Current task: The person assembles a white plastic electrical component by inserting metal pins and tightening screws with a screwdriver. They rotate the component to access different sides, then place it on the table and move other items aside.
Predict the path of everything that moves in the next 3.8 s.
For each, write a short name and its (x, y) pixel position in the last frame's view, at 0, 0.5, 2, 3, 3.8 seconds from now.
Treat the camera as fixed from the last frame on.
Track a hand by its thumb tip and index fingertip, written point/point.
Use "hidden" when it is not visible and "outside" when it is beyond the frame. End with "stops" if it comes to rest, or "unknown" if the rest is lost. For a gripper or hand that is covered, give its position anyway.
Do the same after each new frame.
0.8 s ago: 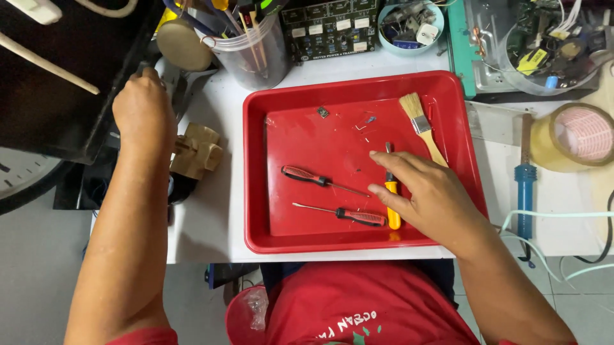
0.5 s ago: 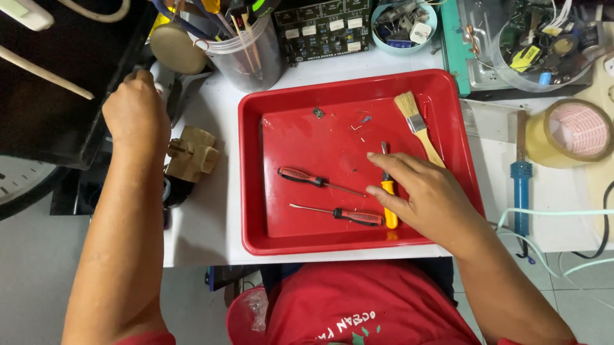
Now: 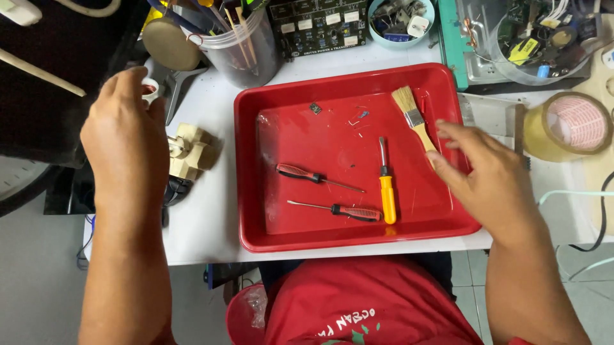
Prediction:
yellow-handled screwdriver: (387, 182) (387, 182) (373, 134) (468, 77) (388, 134)
red and black screwdriver: (317, 178) (316, 176) (313, 184) (319, 190) (338, 173)
red and black screwdriver: (337, 209) (337, 209) (337, 209) (341, 181) (353, 170)
left hand: (157, 105)/(144, 74) (311, 179)/(313, 168) (309, 195)/(308, 178) (315, 187)/(319, 186) (212, 182)/(189, 164)
right hand: (433, 158)/(440, 125) (419, 149)/(420, 120) (383, 143)/(377, 119) (477, 94)/(499, 90) (403, 150)/(409, 144)

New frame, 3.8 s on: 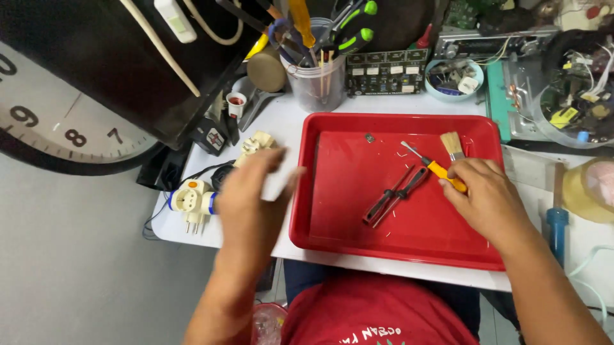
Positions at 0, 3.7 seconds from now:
round black-rimmed wall clock: (62, 105) (132, 161)
left hand: (295, 172)/(283, 154) (43, 265)/(50, 286)

